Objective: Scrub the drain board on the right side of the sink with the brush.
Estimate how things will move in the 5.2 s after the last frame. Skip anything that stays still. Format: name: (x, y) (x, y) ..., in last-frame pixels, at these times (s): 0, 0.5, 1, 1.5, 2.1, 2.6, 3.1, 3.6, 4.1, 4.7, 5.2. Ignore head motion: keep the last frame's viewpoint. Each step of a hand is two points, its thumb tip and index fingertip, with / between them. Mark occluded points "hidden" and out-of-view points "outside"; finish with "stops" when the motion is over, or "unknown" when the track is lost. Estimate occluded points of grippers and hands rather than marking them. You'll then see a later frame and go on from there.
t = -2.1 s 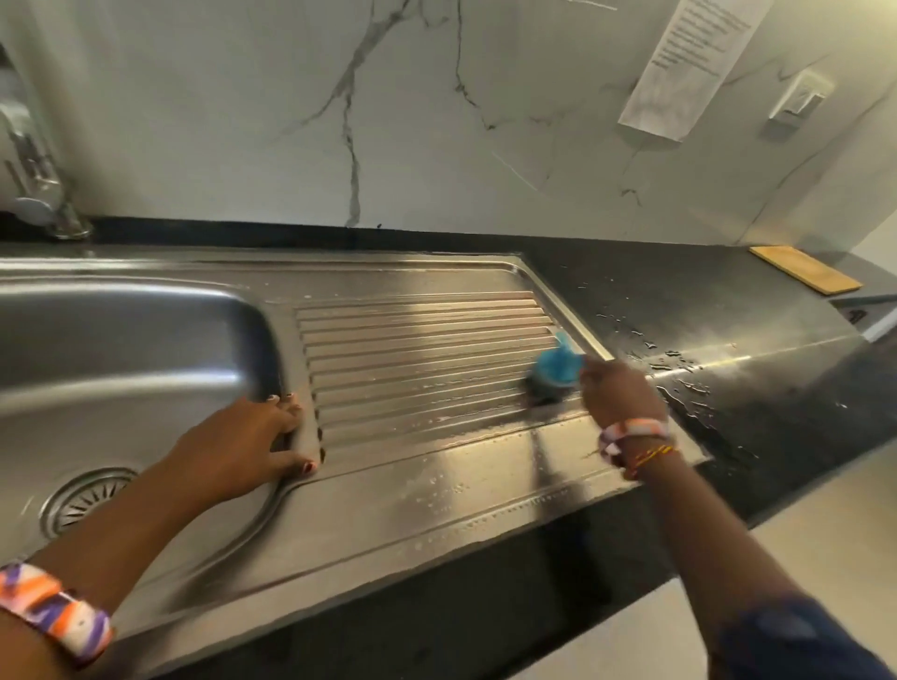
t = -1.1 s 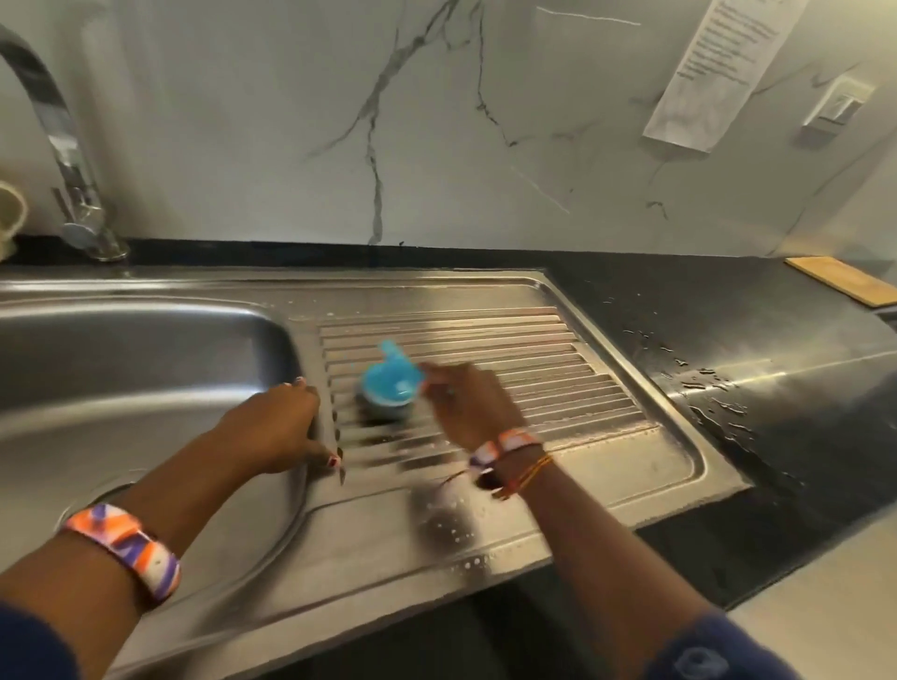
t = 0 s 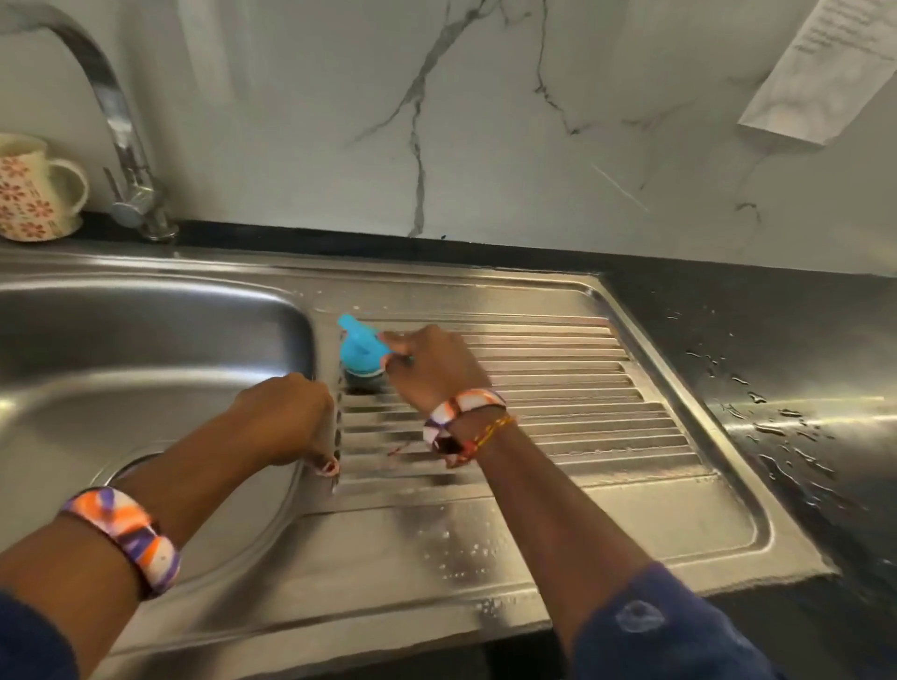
blue scrub brush: hidden hidden (624, 316) (187, 325) outside outside outside outside (2, 579) (263, 579) outside
left hand: (342, 464)/(320, 432) (340, 463)/(313, 428) (341, 463)/(317, 427) (129, 471)/(127, 420) outside outside outside outside outside outside outside

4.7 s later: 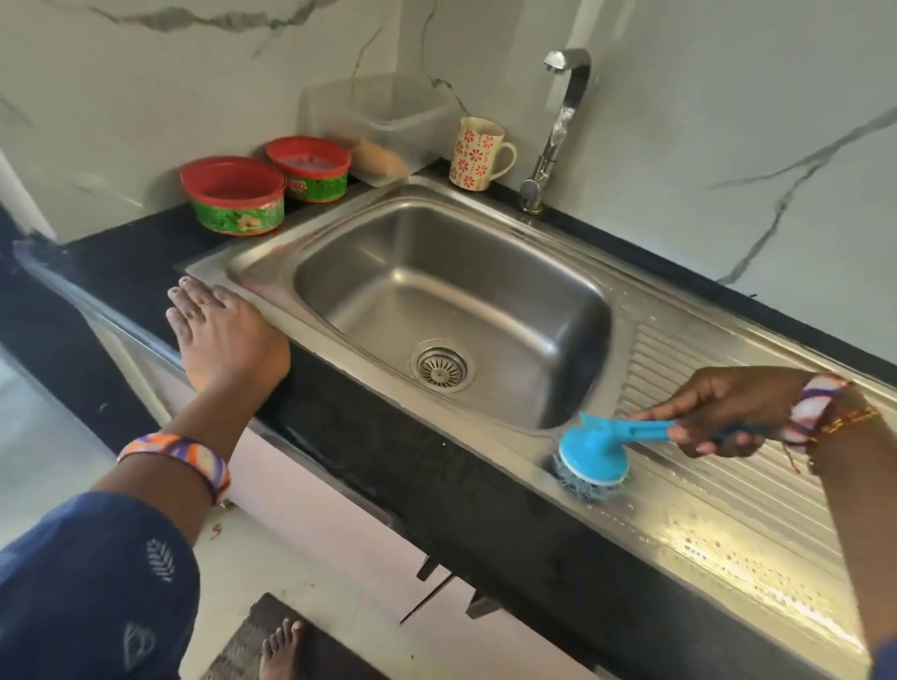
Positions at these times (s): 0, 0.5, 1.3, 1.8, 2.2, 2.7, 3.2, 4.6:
blue scrub brush: (603, 440) (327, 278) (301, 265) (542, 399) (283, 261) (559, 417) (345, 318) (470, 372)
left hand: (239, 320)/(197, 280) (238, 317)/(203, 278) (237, 318)/(212, 271) (243, 322)/(213, 273) (241, 321)/(210, 274) (235, 326)/(189, 282) (230, 325)/(192, 289) (207, 301)/(166, 253)
right hand: (668, 440)/(609, 428) (363, 284)/(350, 283) (340, 270)/(330, 272) (543, 378)/(543, 387) (317, 260)/(328, 274) (605, 433)/(578, 421) (396, 328)/(381, 316) (488, 372)/(470, 350)

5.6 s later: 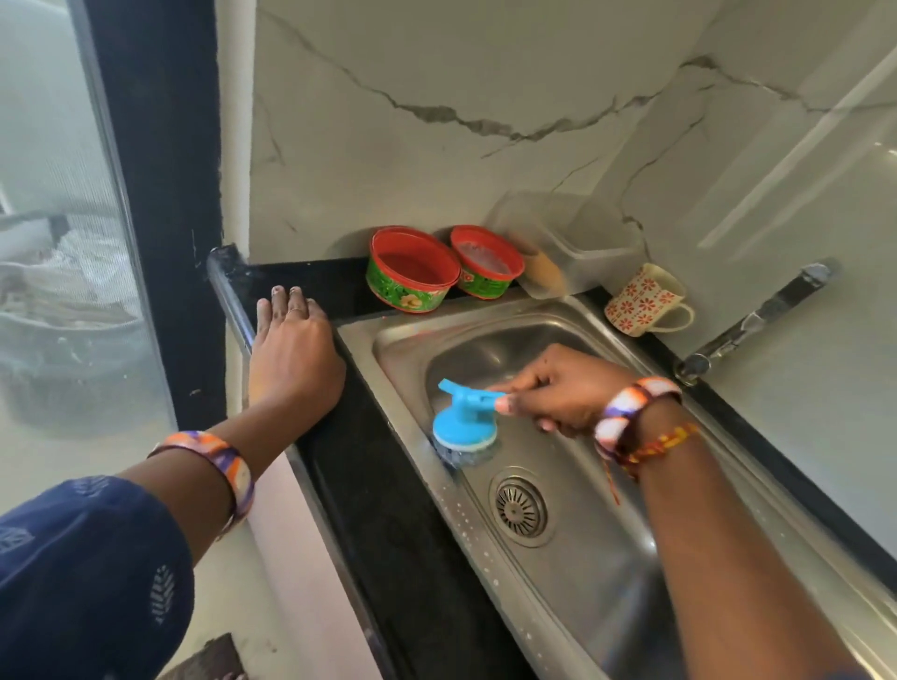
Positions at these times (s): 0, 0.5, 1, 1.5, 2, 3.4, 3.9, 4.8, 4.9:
blue scrub brush: (471, 411) (541, 504) (458, 390) (434, 358) (506, 462) (401, 309) (382, 314) (410, 323) (446, 376)
left hand: (314, 331)/(302, 276) (314, 333)/(305, 284) (311, 338)/(306, 299) (309, 337)/(307, 304) (312, 332)/(312, 295) (317, 323)/(304, 271) (313, 327)/(302, 273) (307, 332)/(307, 291) (305, 333)/(307, 296)
right hand: (481, 385)/(471, 387) (579, 501)/(558, 503) (500, 405)/(492, 412) (462, 359)/(455, 359) (532, 446)/(510, 441) (422, 311)/(417, 315) (405, 313)/(398, 326) (435, 328)/(436, 343) (470, 372)/(466, 384)

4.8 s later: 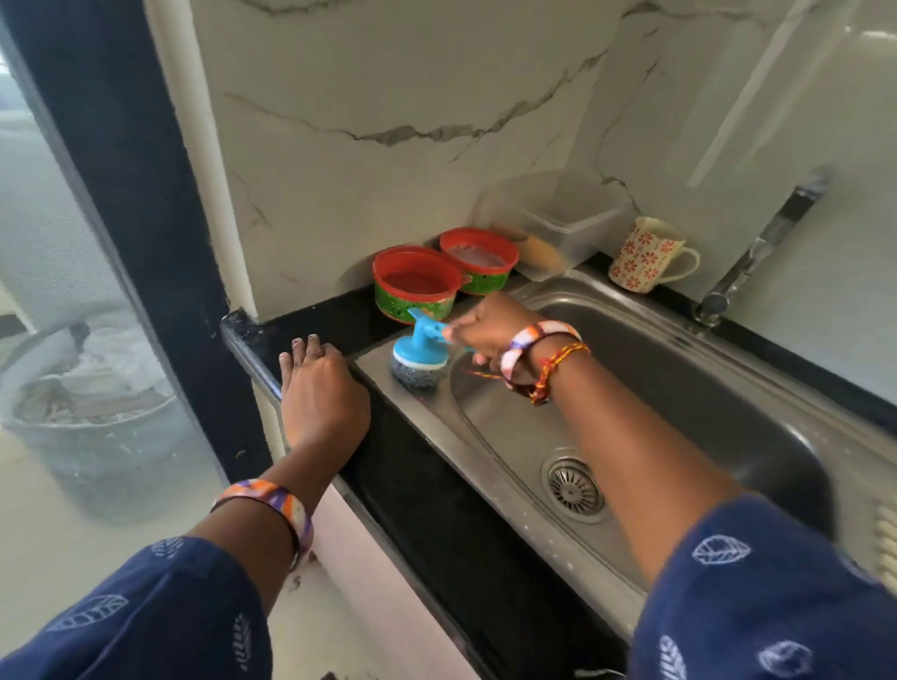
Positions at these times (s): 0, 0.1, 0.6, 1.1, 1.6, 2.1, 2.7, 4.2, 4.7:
blue scrub brush: (425, 339) (472, 382) (423, 343) (543, 439) (487, 397) (430, 343) (446, 332) (429, 344) (497, 403)
right hand: (450, 339)/(455, 352) (494, 373)/(493, 384) (448, 352)/(473, 365) (565, 424)/(553, 435) (520, 401)/(502, 395) (445, 339)/(440, 336) (462, 328)/(468, 335) (458, 347)/(458, 358) (524, 388)/(511, 389)

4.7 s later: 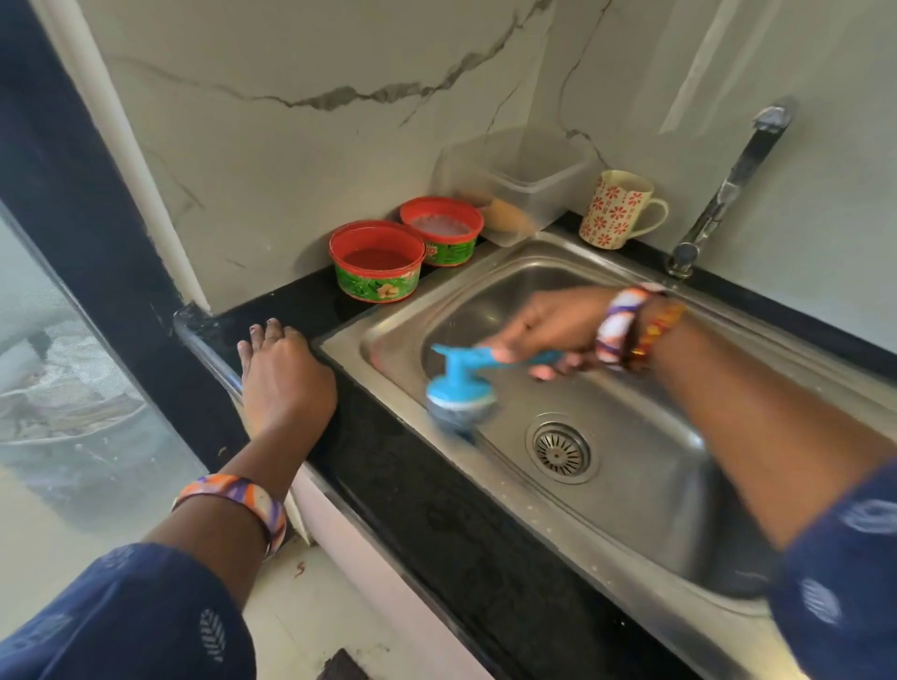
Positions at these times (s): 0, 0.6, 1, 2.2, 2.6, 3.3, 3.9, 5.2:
blue scrub brush: (464, 373) (375, 322) (379, 324) (382, 317) (375, 317) (489, 226) (457, 171) (483, 273)
left hand: (289, 359)/(280, 326) (287, 358)/(277, 324) (290, 356)/(274, 319) (295, 355)/(280, 319) (291, 356)/(278, 318) (422, 249)/(413, 255) (447, 251)/(424, 240) (395, 302)/(413, 299)
right hand: (488, 355)/(479, 358) (387, 319)/(403, 323) (394, 310)/(393, 316) (401, 294)/(403, 308) (397, 321)/(392, 301) (502, 223)/(495, 211) (472, 200)/(465, 178) (500, 285)/(496, 262)

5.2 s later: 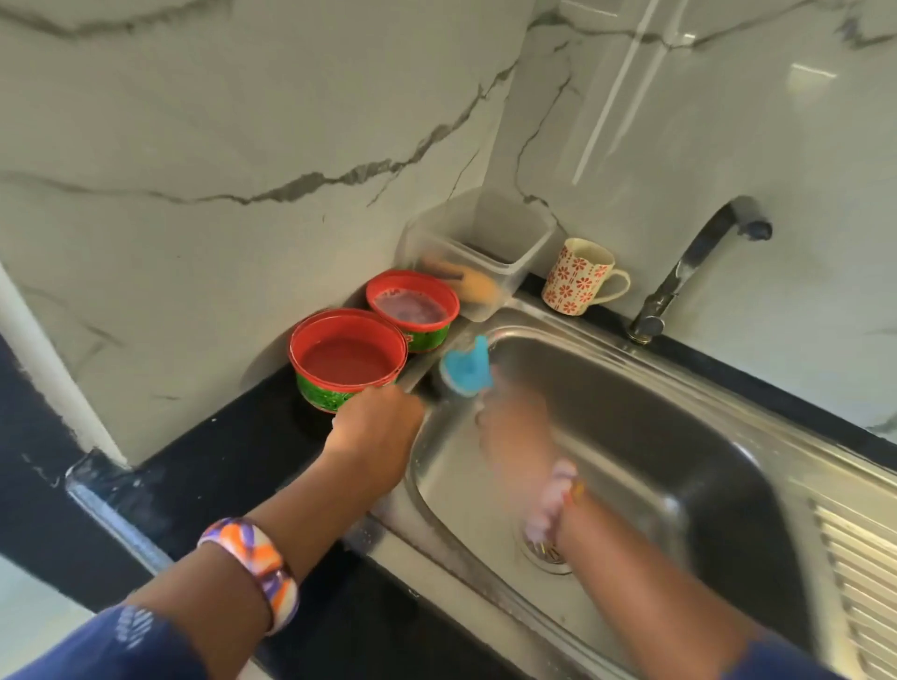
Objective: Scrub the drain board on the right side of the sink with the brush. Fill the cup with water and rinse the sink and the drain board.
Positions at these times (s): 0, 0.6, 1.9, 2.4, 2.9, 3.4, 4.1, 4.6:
blue scrub brush: (471, 367) (454, 389) (488, 351) (526, 300) (530, 298) (642, 349) (412, 427) (252, 445)
left hand: (378, 416)/(395, 404) (394, 404)/(409, 392) (388, 413)/(407, 404) (396, 415)/(410, 404) (391, 411)/(411, 403) (391, 415)/(411, 409) (323, 470)/(348, 436) (185, 650)/(214, 583)
right hand: (491, 382)/(483, 354) (477, 419)/(477, 378) (494, 385)/(497, 352) (533, 311)/(531, 305) (539, 309)/(535, 293) (640, 367)/(644, 362) (430, 460)/(418, 413) (271, 501)/(244, 445)

